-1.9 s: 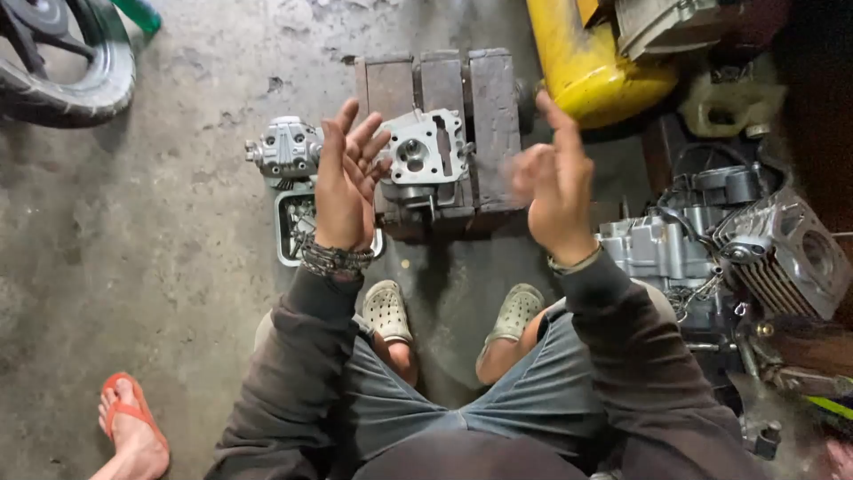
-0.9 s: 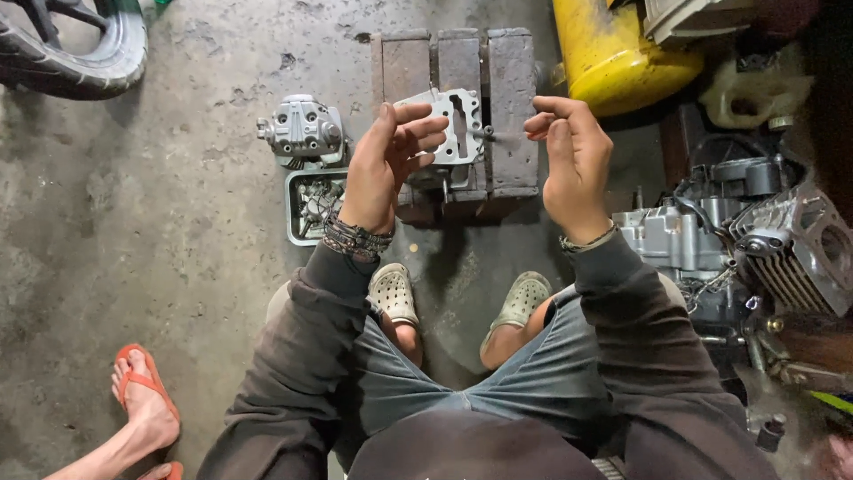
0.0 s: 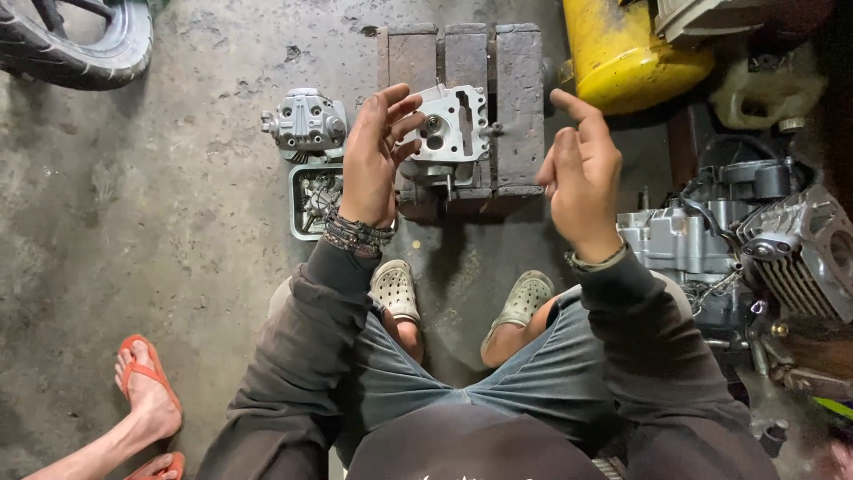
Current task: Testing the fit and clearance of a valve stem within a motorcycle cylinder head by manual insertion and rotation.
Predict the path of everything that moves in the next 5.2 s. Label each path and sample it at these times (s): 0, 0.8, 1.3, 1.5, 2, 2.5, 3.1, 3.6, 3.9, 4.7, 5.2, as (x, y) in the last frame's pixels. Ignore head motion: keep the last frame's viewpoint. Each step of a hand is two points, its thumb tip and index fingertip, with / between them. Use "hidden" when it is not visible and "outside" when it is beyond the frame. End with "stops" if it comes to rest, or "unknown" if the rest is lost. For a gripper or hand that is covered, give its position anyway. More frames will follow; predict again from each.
left hand: (377, 97)/(407, 89) (395, 106)/(431, 98) (419, 108)/(446, 103) (417, 108)/(445, 102) (420, 106)/(448, 104) (397, 106)/(422, 98) (415, 112)/(443, 107) (415, 107)/(441, 104) (405, 106)/(432, 103) (410, 108)/(436, 105) (406, 106)/(422, 93)
right hand: (566, 131)/(553, 95) (544, 137)/(527, 113) (542, 138)/(524, 119) (539, 131)/(523, 113) (541, 136)/(527, 117) (547, 138)/(535, 103) (538, 139)/(521, 115) (557, 126)/(575, 80) (559, 125)/(538, 111) (548, 132)/(524, 121) (578, 119)/(639, 58)

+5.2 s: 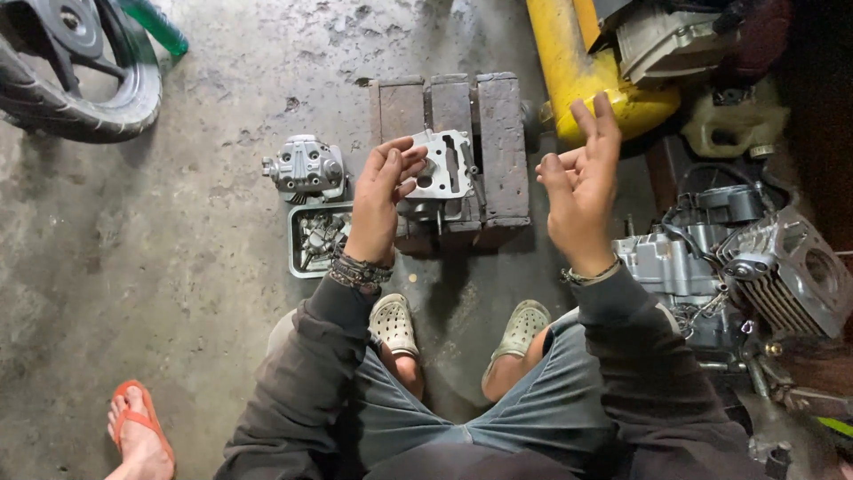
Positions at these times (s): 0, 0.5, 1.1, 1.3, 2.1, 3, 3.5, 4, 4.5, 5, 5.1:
left hand: (396, 150)/(411, 138) (462, 195)/(446, 165) (447, 193)/(445, 161) (451, 188)/(448, 162) (399, 161)/(406, 144) (398, 158)/(411, 147) (402, 159)/(417, 150) (402, 160)/(417, 152) (411, 163)/(425, 156) stops
right hand: (552, 157)/(601, 103) (529, 163)/(542, 127) (521, 166)/(525, 140) (511, 172)/(504, 163) (494, 174)/(481, 121) (522, 170)/(504, 166) stops

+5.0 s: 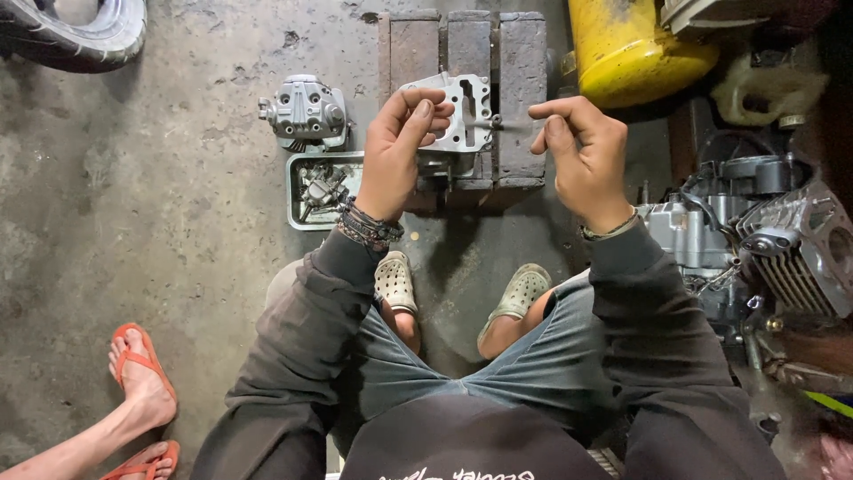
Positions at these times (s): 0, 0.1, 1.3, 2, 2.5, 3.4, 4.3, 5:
left hand: (425, 105)/(443, 98) (425, 104)/(443, 97) (403, 92)/(405, 143) (429, 105)/(437, 130) (444, 113)/(464, 109) (412, 99)/(417, 64) (430, 108)/(446, 90) (432, 109)/(449, 94)
right hand: (553, 116)/(533, 116) (552, 116)/(533, 115) (586, 107)/(586, 148) (557, 114)/(549, 144) (543, 120)/(532, 137) (560, 106)/(544, 108) (555, 112)/(540, 111) (551, 113)/(536, 115)

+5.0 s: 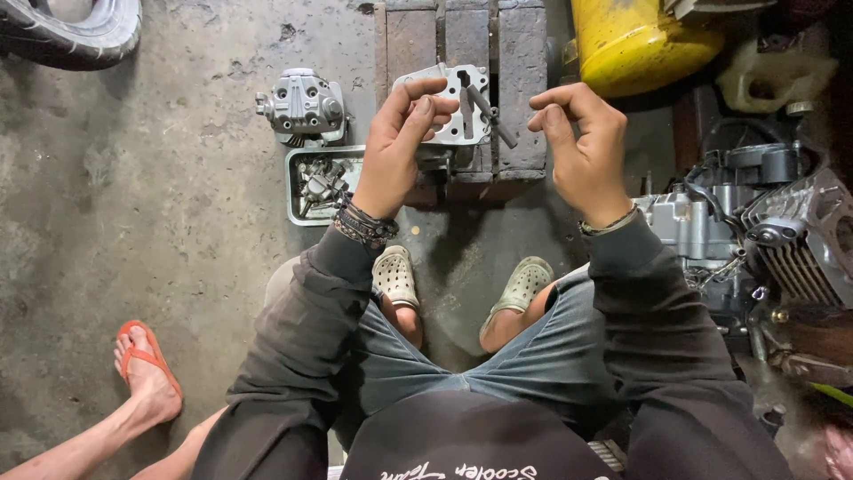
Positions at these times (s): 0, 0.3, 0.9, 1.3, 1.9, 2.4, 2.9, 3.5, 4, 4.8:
left hand: (427, 102)/(445, 86) (430, 105)/(444, 89) (420, 95)/(427, 55) (396, 88)/(415, 58) (401, 95)/(425, 61) (426, 117)/(447, 72) (434, 124)/(455, 75) (439, 112)/(441, 72) (470, 141)/(445, 66) (412, 87)/(405, 65)
right hand: (548, 104)/(534, 106) (553, 102)/(549, 77) (588, 96)/(578, 84) (565, 101)/(554, 91) (559, 115)/(549, 53) (557, 131)/(543, 51) (542, 132)/(526, 58) (552, 117)/(522, 67) (515, 140)/(493, 75) (577, 98)/(545, 94)

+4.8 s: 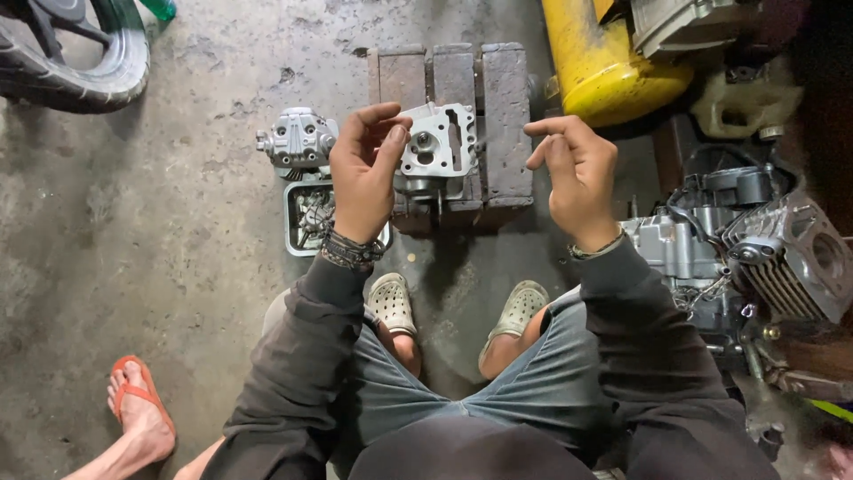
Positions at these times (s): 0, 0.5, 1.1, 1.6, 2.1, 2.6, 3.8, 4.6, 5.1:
left hand: (402, 127)/(396, 108) (391, 126)/(389, 110) (441, 151)/(441, 132) (449, 168)/(459, 166) (366, 119)/(361, 92) (355, 114)/(359, 99) (422, 143)/(423, 123) (453, 169)/(442, 132) (481, 193)/(462, 139)
right hand: (554, 134)/(525, 130) (506, 149)/(507, 141) (501, 151)/(497, 143) (504, 135)/(491, 103) (553, 117)/(544, 119) (543, 123)/(537, 124) (511, 149)/(509, 143) (512, 147)/(508, 130) (515, 142)/(503, 128)

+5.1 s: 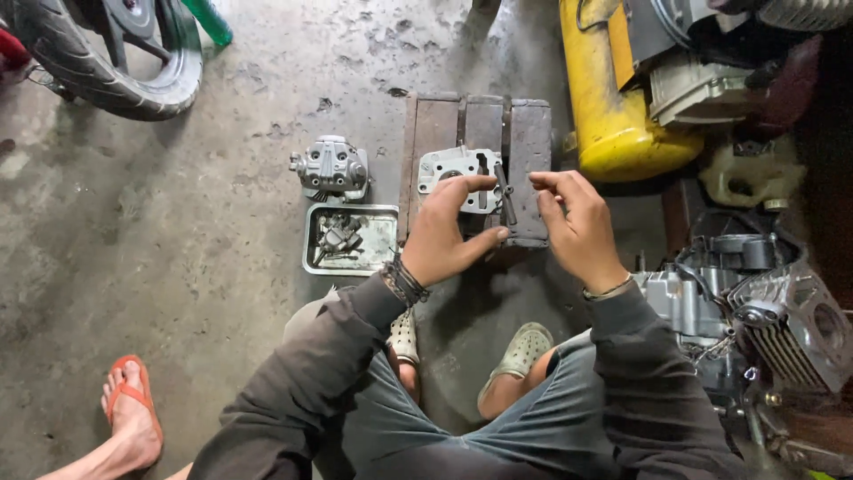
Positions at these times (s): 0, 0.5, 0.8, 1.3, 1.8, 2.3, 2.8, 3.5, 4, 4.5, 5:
left hand: (506, 232)/(494, 182) (490, 208)/(503, 175) (479, 199)/(491, 173) (460, 181)/(459, 161) (467, 188)/(467, 175) (489, 213)/(490, 188) (460, 184)/(458, 165) (461, 186)/(479, 175) (442, 174)/(463, 176) (449, 178)/(470, 174) (456, 180)/(478, 180)
right hand: (542, 189)/(531, 176) (544, 191)/(534, 169) (536, 195)/(527, 181) (564, 181)/(543, 195) (556, 185)/(541, 195) (552, 188)/(541, 165) (544, 182)/(535, 195) (581, 177)/(553, 193) (557, 185)/(535, 186) (555, 187)/(540, 208) (549, 187)/(533, 204)

